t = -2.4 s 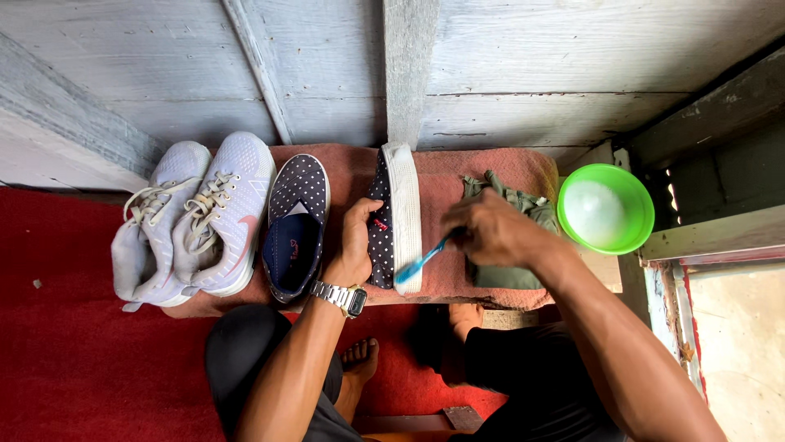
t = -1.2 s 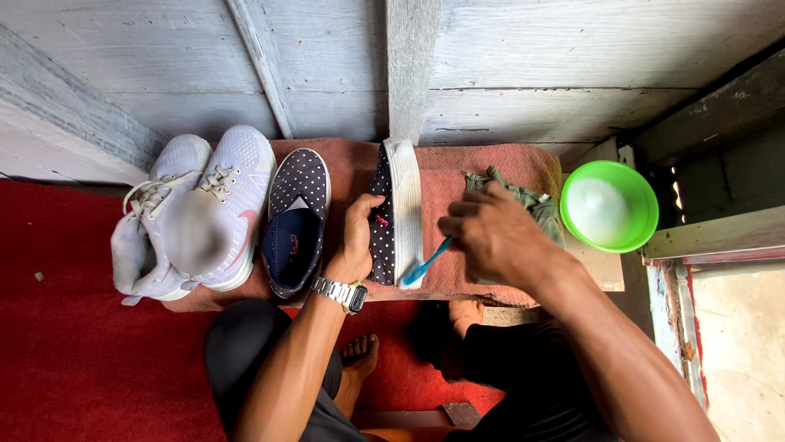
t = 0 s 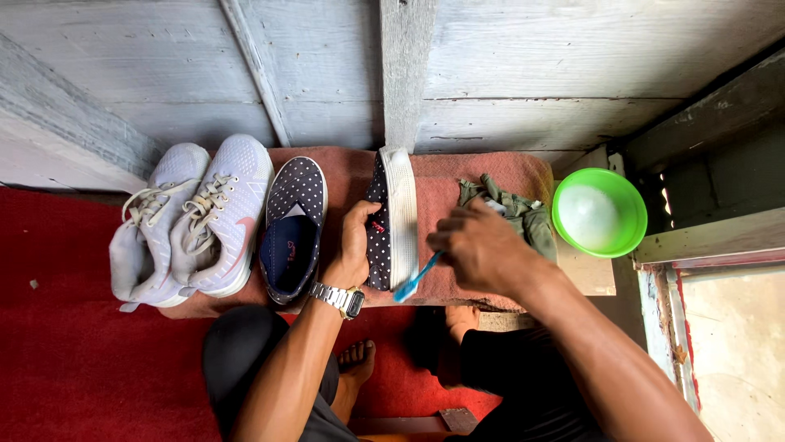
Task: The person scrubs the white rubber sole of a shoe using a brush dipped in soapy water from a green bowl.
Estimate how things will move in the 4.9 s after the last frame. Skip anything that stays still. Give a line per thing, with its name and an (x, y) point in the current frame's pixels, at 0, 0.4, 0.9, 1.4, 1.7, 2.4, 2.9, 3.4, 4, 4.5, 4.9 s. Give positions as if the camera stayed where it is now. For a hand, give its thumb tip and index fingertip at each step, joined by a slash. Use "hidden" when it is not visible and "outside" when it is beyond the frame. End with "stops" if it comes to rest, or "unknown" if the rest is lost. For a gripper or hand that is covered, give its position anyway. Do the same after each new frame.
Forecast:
blue toothbrush: (432, 264) (426, 267) (436, 251) (433, 259) (440, 245) (438, 213) (437, 200) (450, 180) (467, 155) (445, 179) (460, 164)
left hand: (375, 201)/(379, 207) (376, 201)/(379, 209) (373, 202)/(375, 208) (376, 199)/(377, 207) (377, 201)/(379, 209) (377, 202)/(380, 209) (378, 204)/(380, 211) (378, 211)/(381, 217) (376, 215)/(380, 219) (372, 214)/(379, 216) (386, 220)/(386, 221)
right hand: (433, 259)/(445, 256) (428, 261)/(437, 258) (438, 256)/(448, 250) (438, 250)/(453, 251) (449, 240)/(457, 240) (463, 214)/(460, 212) (453, 202)/(449, 202) (466, 173)/(471, 177) (486, 164)/(489, 164) (462, 191)/(463, 192) (475, 166)/(480, 162)

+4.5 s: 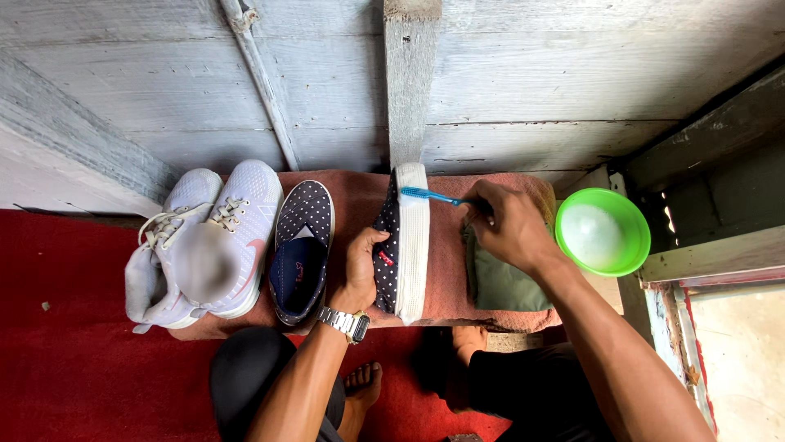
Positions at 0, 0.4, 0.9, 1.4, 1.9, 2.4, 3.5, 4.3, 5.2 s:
blue toothbrush: (449, 200) (463, 185) (473, 175) (467, 176) (479, 172) (472, 176) (468, 178) (457, 190) (467, 182)
left hand: (378, 234)/(385, 235) (392, 240)/(392, 241) (404, 247)/(396, 250) (401, 247)/(394, 251) (404, 244)/(398, 249) (404, 243)/(397, 249) (395, 240)/(388, 247) (400, 240)/(393, 245) (398, 234)/(392, 239)
right hand: (466, 211)/(467, 212) (478, 187)/(483, 184) (485, 181)/(490, 179) (479, 185)/(480, 186) (497, 181)/(504, 183) (490, 183)/(494, 185) (483, 192)/(485, 192) (477, 191)/(478, 192) (484, 193)/(486, 191)

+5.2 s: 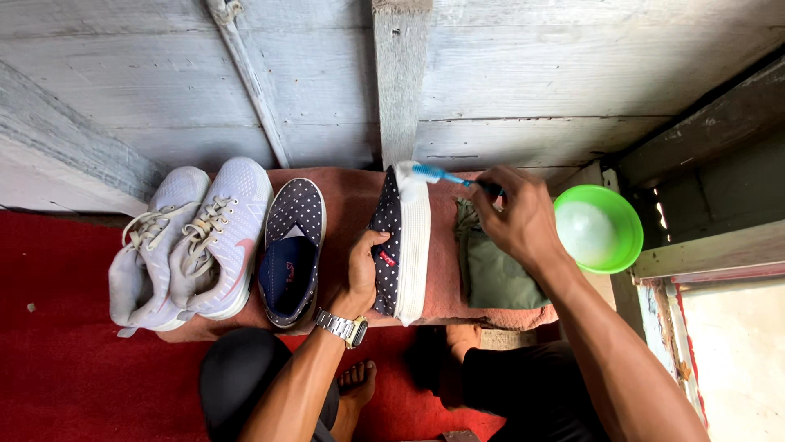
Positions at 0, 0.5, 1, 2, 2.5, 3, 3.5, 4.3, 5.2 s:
blue toothbrush: (459, 180) (442, 202) (444, 201) (435, 213) (439, 202) (438, 213) (439, 221) (442, 219) (437, 230)
left hand: (390, 233)/(383, 238) (392, 237)/(387, 242) (387, 236)/(381, 244) (373, 227)/(373, 237) (373, 229)/(371, 239) (372, 229)/(371, 239) (374, 225)/(375, 235) (378, 231)/(382, 240) (375, 233)/(377, 240)
right hand: (476, 191)/(478, 189) (458, 219)/(461, 218) (464, 213)/(467, 214) (458, 222)/(453, 225) (458, 210)/(458, 211) (458, 223)/(456, 224) (461, 220)/(455, 224) (464, 223)/(456, 223) (457, 236)/(449, 238)

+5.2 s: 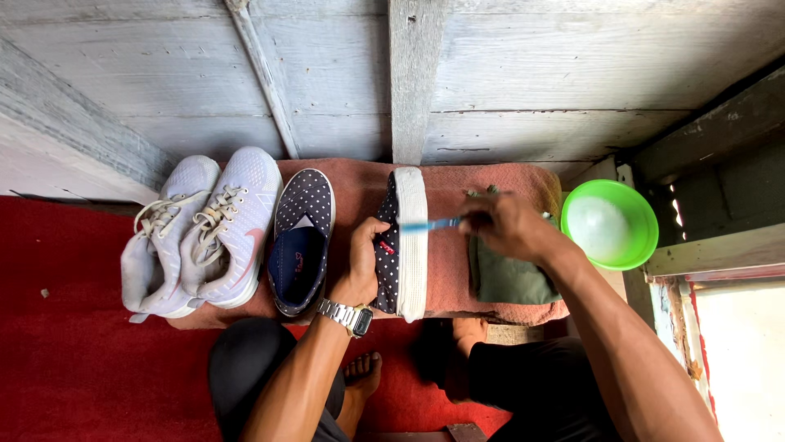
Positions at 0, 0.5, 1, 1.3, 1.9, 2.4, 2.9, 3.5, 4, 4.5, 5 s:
blue toothbrush: (446, 222) (444, 237) (479, 214) (652, 201) (654, 228) (669, 233) (584, 206) (450, 209) (446, 237) (449, 231) (450, 232)
right hand: (467, 229)/(458, 231) (464, 228)/(455, 226) (502, 233)/(499, 234) (677, 230)/(669, 244) (681, 258)/(664, 278) (709, 286)/(686, 287) (617, 235)/(599, 245) (471, 219)/(470, 208) (469, 238)/(471, 235) (473, 234)/(472, 233) (471, 228)/(474, 228)

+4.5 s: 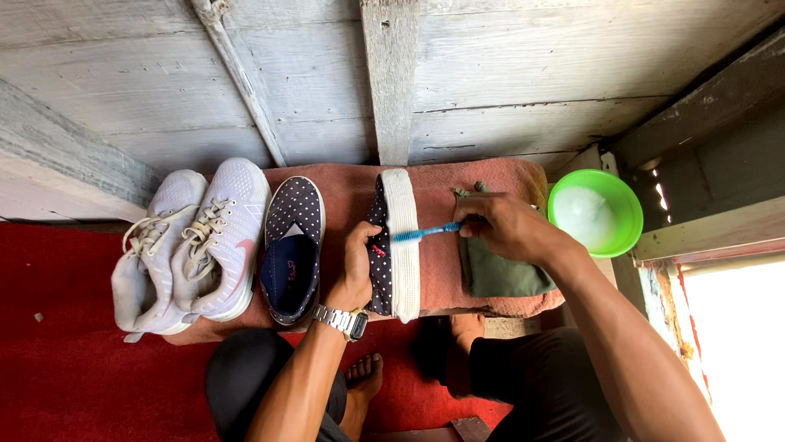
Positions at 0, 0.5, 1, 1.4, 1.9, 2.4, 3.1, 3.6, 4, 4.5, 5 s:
blue toothbrush: (438, 230) (439, 231) (442, 219) (440, 229) (438, 237) (435, 243) (438, 252) (439, 224) (436, 241) (437, 228) (437, 262)
right hand: (461, 232)/(460, 231) (459, 225)/(462, 225) (465, 228)/(464, 227) (463, 229)/(463, 227) (464, 242)/(457, 243) (461, 237)/(456, 236) (460, 246)/(456, 245) (466, 222)/(457, 225) (461, 236)/(456, 235) (459, 237)/(455, 236) (463, 252)/(457, 254)

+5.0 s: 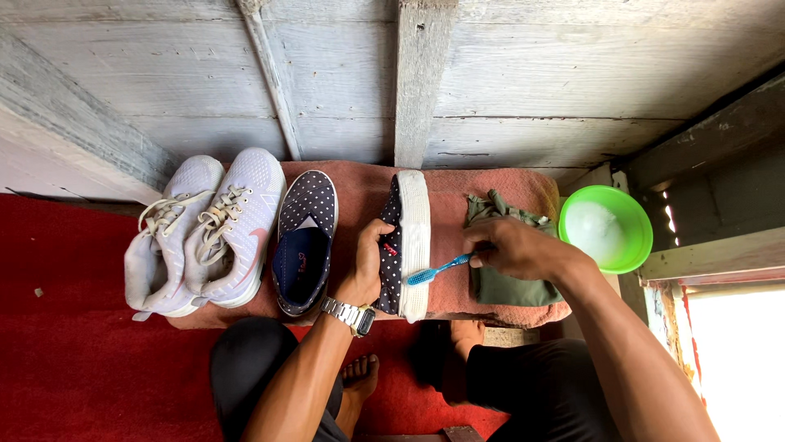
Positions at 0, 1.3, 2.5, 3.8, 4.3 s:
blue toothbrush: (449, 264) (449, 271) (461, 262) (452, 310) (452, 265)
right hand: (476, 256)/(470, 257) (472, 259)/(462, 259) (480, 254)/(472, 254) (475, 297)/(470, 297) (484, 264)/(475, 270)

